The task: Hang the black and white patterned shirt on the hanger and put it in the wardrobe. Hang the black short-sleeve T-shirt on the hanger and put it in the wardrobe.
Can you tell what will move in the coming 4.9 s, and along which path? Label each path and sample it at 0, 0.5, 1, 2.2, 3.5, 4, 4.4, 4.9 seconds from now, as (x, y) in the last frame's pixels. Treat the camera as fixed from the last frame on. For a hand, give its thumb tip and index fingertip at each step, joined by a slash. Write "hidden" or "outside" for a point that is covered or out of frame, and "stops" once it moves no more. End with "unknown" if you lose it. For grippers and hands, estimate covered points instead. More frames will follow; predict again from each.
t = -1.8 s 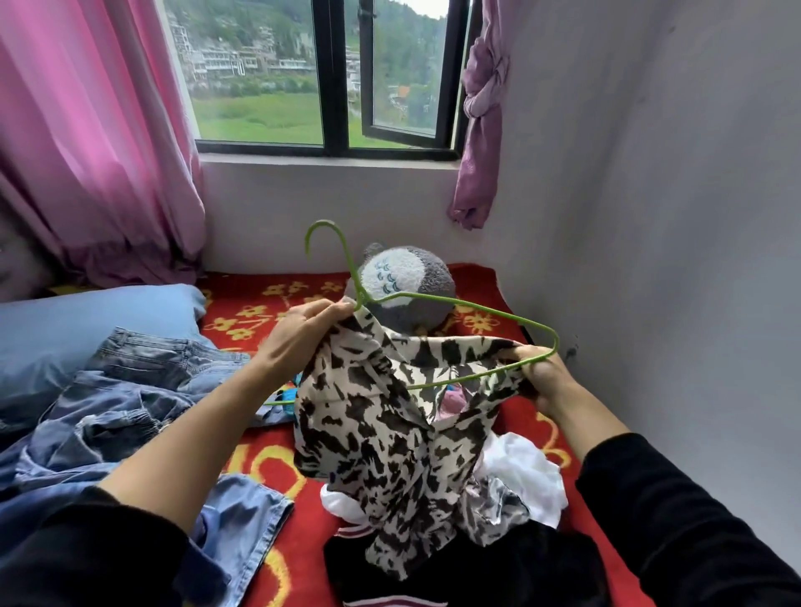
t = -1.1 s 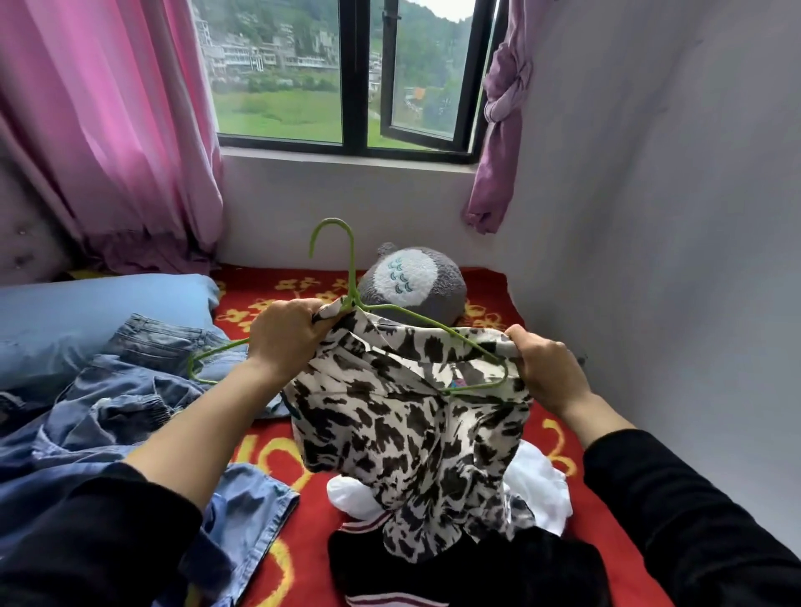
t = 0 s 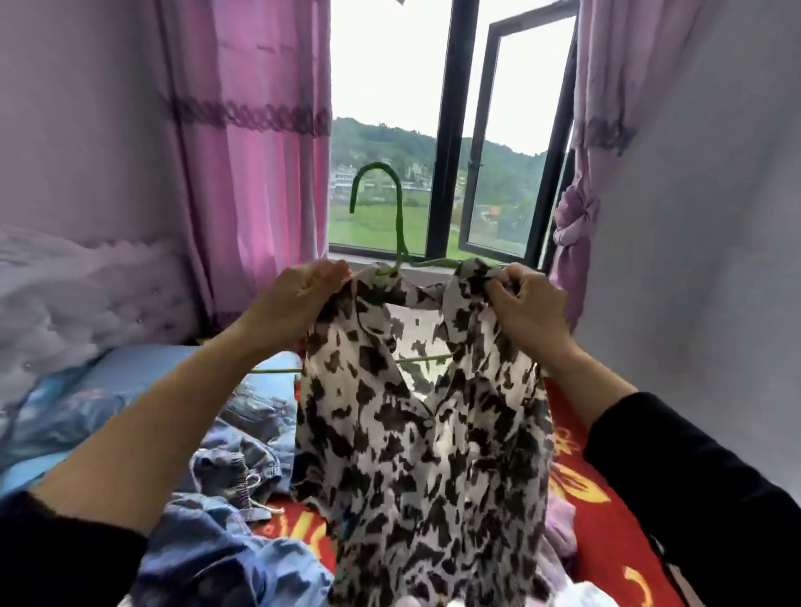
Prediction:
black and white patterned shirt: (425, 457) (368, 522) hidden hidden hidden hidden hidden hidden
green hanger: (400, 294) (343, 292) outside hidden hidden hidden hidden hidden
left hand: (349, 261)/(350, 294) (225, 335)/(223, 347) unknown
right hand: (489, 274)/(491, 292) (436, 253)/(430, 236) outside unknown

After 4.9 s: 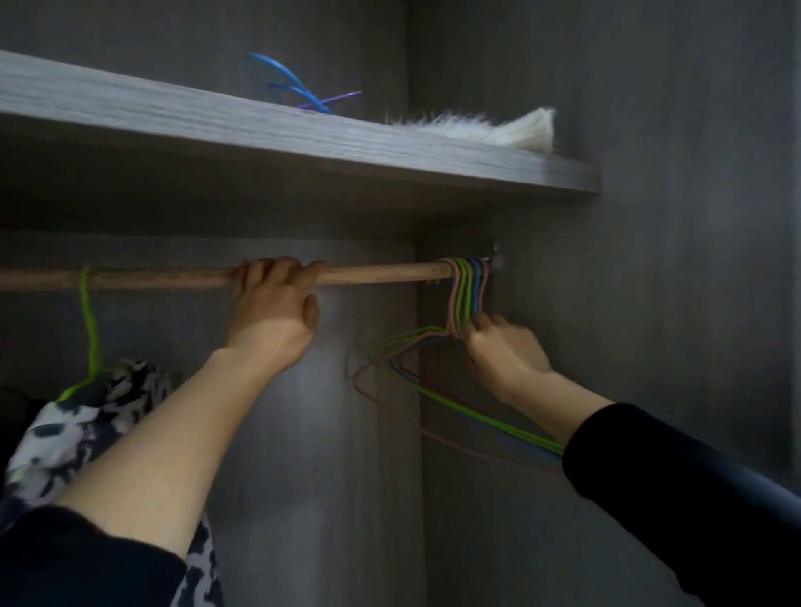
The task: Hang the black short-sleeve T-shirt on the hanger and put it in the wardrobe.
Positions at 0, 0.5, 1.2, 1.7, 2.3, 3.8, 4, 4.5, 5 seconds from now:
pink hanger: (452, 333) (422, 328) (530, 463) hidden hidden hidden hidden hidden hidden
left hand: (310, 304)/(315, 270) (319, 302)/(318, 267) (405, 331)/(390, 297) outside unknown
right hand: (474, 346)/(464, 324) (417, 319)/(432, 323) (518, 419)/(494, 416) unknown

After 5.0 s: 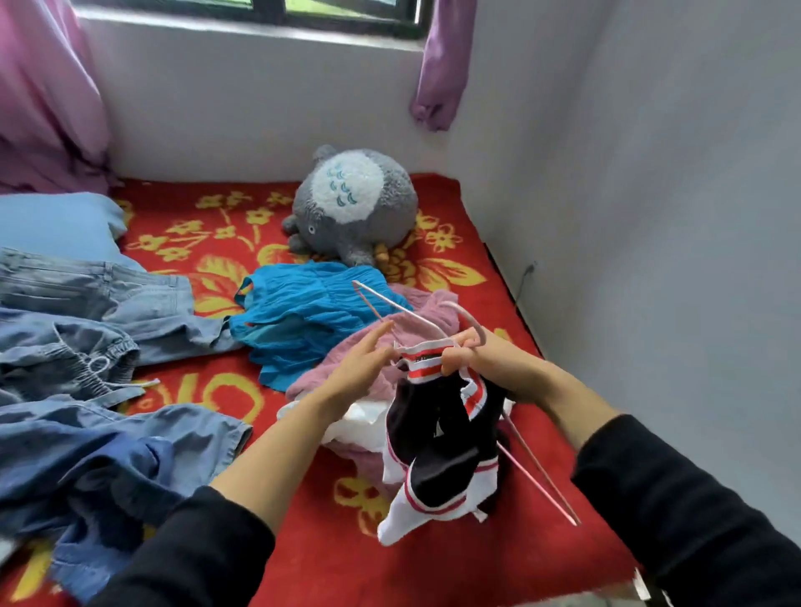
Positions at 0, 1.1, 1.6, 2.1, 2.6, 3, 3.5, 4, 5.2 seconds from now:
pink hanger: (469, 375) (514, 233) (495, 175) (481, 250) (469, 186) (445, 86) outside hidden hidden
black short-sleeve number 23 T-shirt: (444, 444) (389, 416) (383, 425) (386, 392) (403, 383) (406, 347) (328, 318) (156, 534) hidden
left hand: (402, 354)/(402, 327) (379, 214)/(380, 226) (335, 249)/(344, 240) (225, 215)/(250, 226) (288, 196)/(312, 200) (266, 161)/(236, 199) (35, 10)/outside unknown
right hand: (437, 369)/(455, 379) (545, 161)/(497, 179) (513, 174)/(522, 208) (480, 240)/(488, 277) (441, 174)/(463, 211) (405, 59)/(422, 96) (363, 31)/(416, 90) unknown

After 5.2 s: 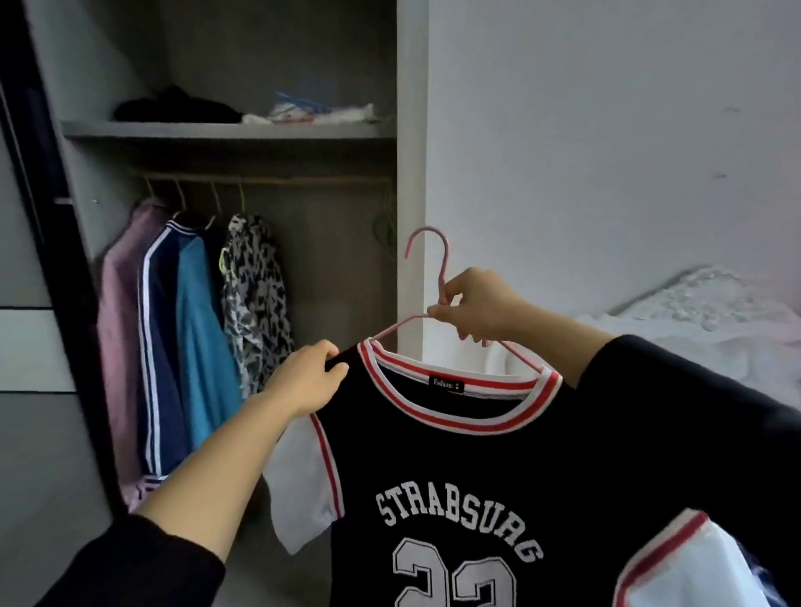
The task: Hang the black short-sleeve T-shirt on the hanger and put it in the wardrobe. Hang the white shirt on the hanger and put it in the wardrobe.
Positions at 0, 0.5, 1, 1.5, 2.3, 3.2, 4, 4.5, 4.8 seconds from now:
pink hanger: (441, 319) (342, 273) (309, 234) (300, 202) (278, 220) (278, 220) (278, 220) hidden hidden
black short-sleeve number 23 T-shirt: (457, 513) (355, 376) (302, 307) (279, 266) (270, 261) (270, 261) (270, 261) hidden hidden
green hanger: hidden (388, 213) (388, 213) (388, 213) (388, 213) (369, 212) (360, 255) (461, 445) outside
left hand: (346, 358)/(336, 347) (303, 288)/(304, 283) (271, 234)/(271, 223) (262, 194)/(264, 170) (305, 181)/(308, 167) (318, 184)/(323, 178) (341, 215)/(347, 199) (441, 352)/(456, 347) outside
right hand: (424, 306)/(434, 311) (326, 260)/(334, 262) (295, 228)/(296, 229) (283, 197)/(287, 195) (330, 209)/(333, 206) (362, 200)/(360, 206) (349, 236)/(348, 248) (458, 416)/(447, 418) outside

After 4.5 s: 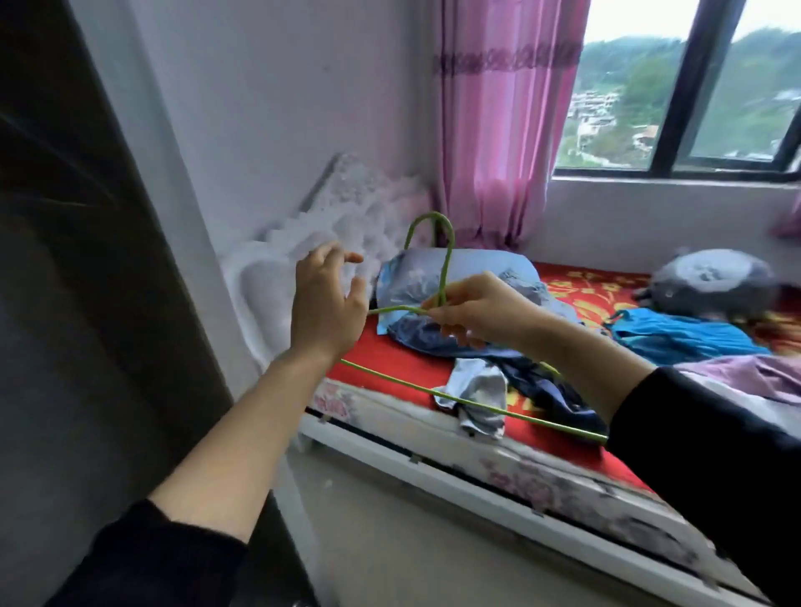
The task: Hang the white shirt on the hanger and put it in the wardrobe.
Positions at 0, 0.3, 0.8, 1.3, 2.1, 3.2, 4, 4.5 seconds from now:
green hanger: (444, 338) (622, 394) (781, 401) outside outside outside outside outside
white shirt: (763, 407) (763, 407) (763, 407) (763, 407) outside outside outside outside
left hand: (356, 273)/(361, 261) (559, 354)/(561, 343) (703, 365)/(705, 362) (786, 379)/(784, 379) (745, 396)/(748, 400) outside outside outside
right hand: (432, 315)/(429, 323) (619, 382)/(607, 376) (768, 393)/(765, 389) outside outside outside outside outside

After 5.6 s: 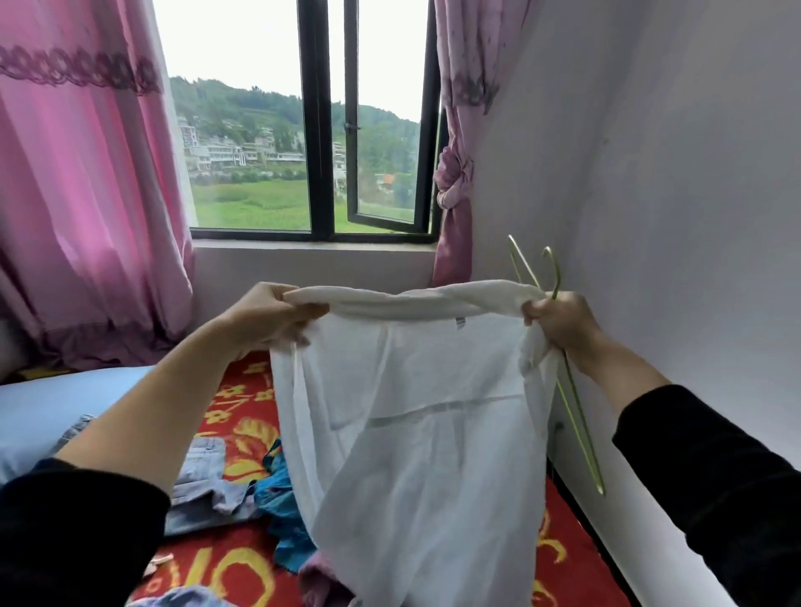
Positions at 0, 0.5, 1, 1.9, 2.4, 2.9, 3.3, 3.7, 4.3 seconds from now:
green hanger: (557, 344) (520, 384) (466, 453) (410, 424) (401, 415) (378, 399) (365, 401) (342, 394) (154, 264)
white shirt: (425, 438) (387, 514) (388, 522) (392, 535) (382, 534) (377, 511) (371, 511) (340, 510) (218, 473)
left hand: (330, 309)/(325, 314) (354, 324)/(343, 342) (378, 319)/(347, 356) (374, 377)/(356, 393) (365, 378)/(346, 399) (340, 372)/(313, 391) (323, 368)/(324, 379) (291, 363)/(298, 381) (83, 262)/(100, 291)
right hand: (524, 315)/(528, 318) (519, 359)/(502, 358) (455, 429)/(443, 434) (420, 409)/(398, 409) (391, 434)/(424, 453) (462, 401)/(474, 427) (470, 407)/(467, 412) (411, 365)/(404, 373) (244, 224)/(270, 263)

